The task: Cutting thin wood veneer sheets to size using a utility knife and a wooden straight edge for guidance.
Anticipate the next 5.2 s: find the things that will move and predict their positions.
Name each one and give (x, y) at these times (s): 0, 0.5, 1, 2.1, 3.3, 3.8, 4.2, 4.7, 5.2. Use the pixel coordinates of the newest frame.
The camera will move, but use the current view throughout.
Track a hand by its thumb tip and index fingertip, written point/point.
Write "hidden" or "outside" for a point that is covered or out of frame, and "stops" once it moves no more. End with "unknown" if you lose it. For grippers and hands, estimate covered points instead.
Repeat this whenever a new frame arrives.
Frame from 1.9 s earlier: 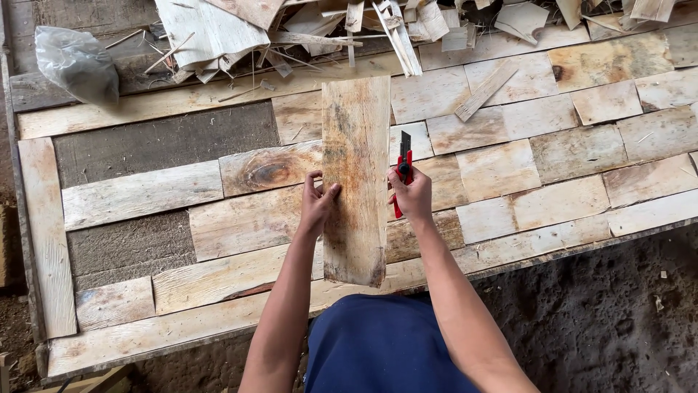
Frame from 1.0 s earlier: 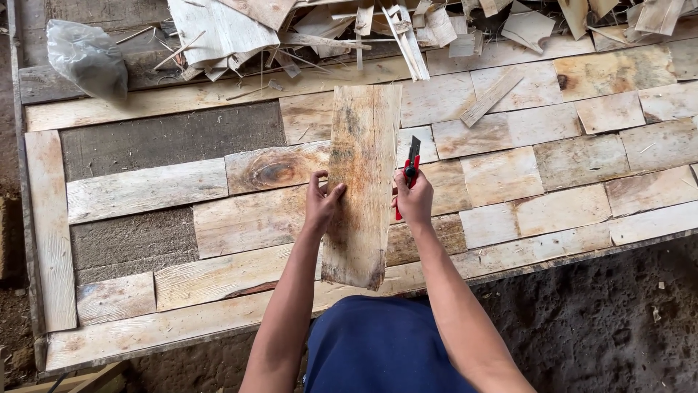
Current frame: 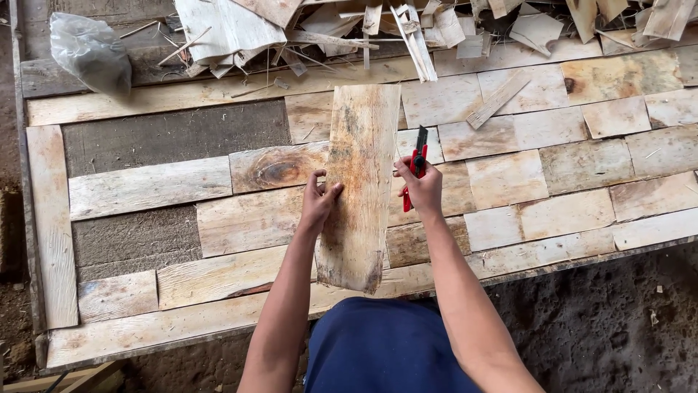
wide stained veneer sheet: (359, 187) (360, 186) (362, 187) (352, 175) (318, 170) (305, 178) (303, 188) (313, 214) (309, 211)
red utility knife: (418, 166) (422, 156) (435, 145) (406, 191) (417, 214) (421, 203) (421, 191) (417, 177) (451, 162)
left hand: (335, 184)/(322, 175) (335, 184)/(322, 173) (338, 184)/(325, 172) (330, 179)/(316, 170) (297, 177)/(282, 181) (284, 190)/(270, 198) (288, 205)/(275, 214) (317, 233)/(306, 236) (312, 233)/(301, 232)
right hand: (396, 162)/(402, 163) (398, 155)/(403, 157) (409, 142)/(414, 144) (383, 194)/(388, 187) (407, 231)/(399, 212) (404, 215)/(402, 207) (402, 197)/(406, 192) (399, 180)/(402, 173) (433, 158)/(439, 161)

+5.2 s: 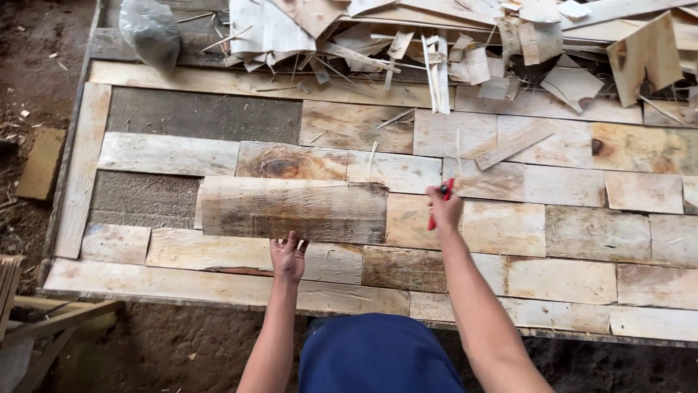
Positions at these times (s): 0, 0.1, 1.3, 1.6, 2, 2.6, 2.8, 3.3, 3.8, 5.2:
wide stained veneer sheet: (294, 211) (296, 209) (288, 191) (280, 196) (257, 188) (253, 219) (247, 219) (264, 209) (251, 211) (222, 184)
red utility knife: (443, 196) (461, 193) (518, 157) (510, 159) (511, 164) (401, 230) (376, 240) (367, 238) (341, 235) (288, 217)
narrow wooden straight edge: (514, 146) (514, 146) (521, 139) (519, 138) (525, 141) (386, 193) (349, 207) (348, 201) (318, 202) (258, 184)
left hand: (292, 232)/(283, 229) (293, 231)/(284, 229) (291, 205)/(284, 211) (286, 213)/(271, 210) (271, 206)/(249, 201) (242, 216)/(253, 198) (237, 214)/(250, 195) (176, 233)/(201, 210) (208, 212)/(203, 216) (181, 200)/(199, 221)
right hand: (426, 189)/(432, 194) (446, 184)/(451, 189) (484, 157)/(507, 171) (483, 156)/(508, 170) (490, 159)/(508, 171) (385, 227)/(393, 225) (357, 243)/(365, 240) (349, 236)/(360, 236) (323, 232)/(332, 232) (268, 212)/(282, 211)

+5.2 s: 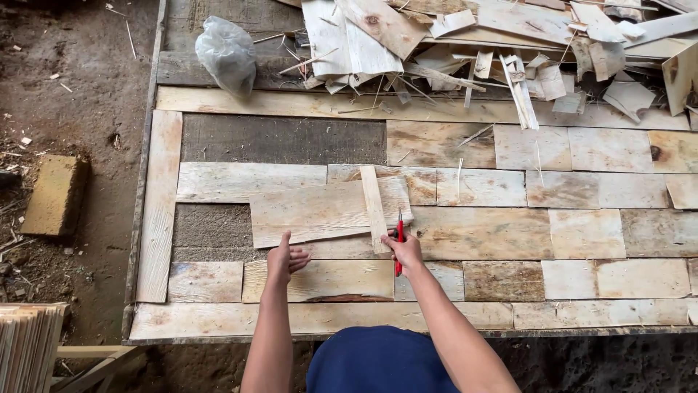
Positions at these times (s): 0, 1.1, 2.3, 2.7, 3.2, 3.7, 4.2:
red utility knife: (399, 239) (413, 235) stops
left hand: (288, 230)/(301, 250) (389, 220)/(386, 195) (394, 201)/(376, 192) (376, 202)/(370, 191) (390, 211)/(383, 186) (388, 219)/(384, 188) (388, 219)/(384, 189)
right hand: (379, 236)/(388, 233) (395, 237)/(399, 235) stops

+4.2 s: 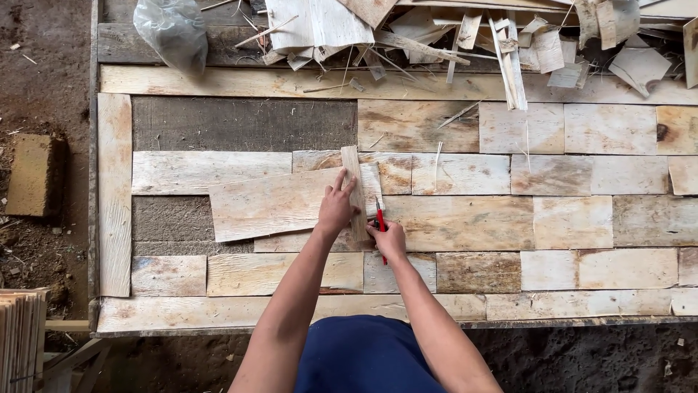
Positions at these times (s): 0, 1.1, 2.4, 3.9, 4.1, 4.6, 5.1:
red utility knife: (381, 226) (386, 217) (362, 180) (369, 188) (364, 180) (361, 177) (359, 175)
right hand: (366, 229)/(368, 226) (372, 216)/(373, 220) (358, 185)/(363, 191) (367, 193)/(370, 200) (361, 189)/(365, 196) (357, 185)/(362, 192) (354, 184)/(361, 191)

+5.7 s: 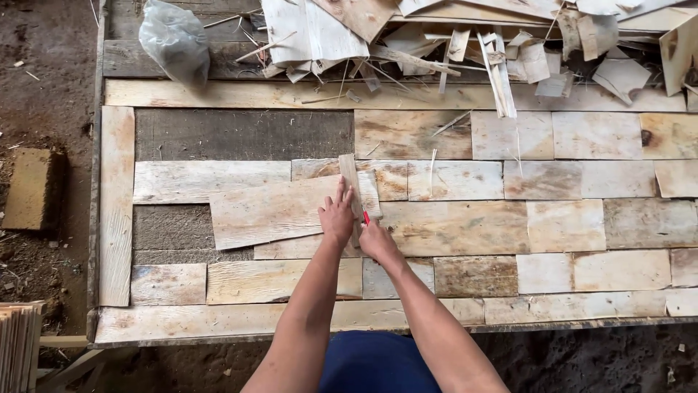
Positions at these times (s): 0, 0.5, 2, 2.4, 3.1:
red utility knife: (366, 221) (372, 240) (362, 196) (367, 224) (368, 195)
right hand: (365, 225)/(369, 230) (368, 247)/(371, 254) (356, 199)/(365, 207) (362, 227)/(370, 234) (361, 193)/(365, 204)

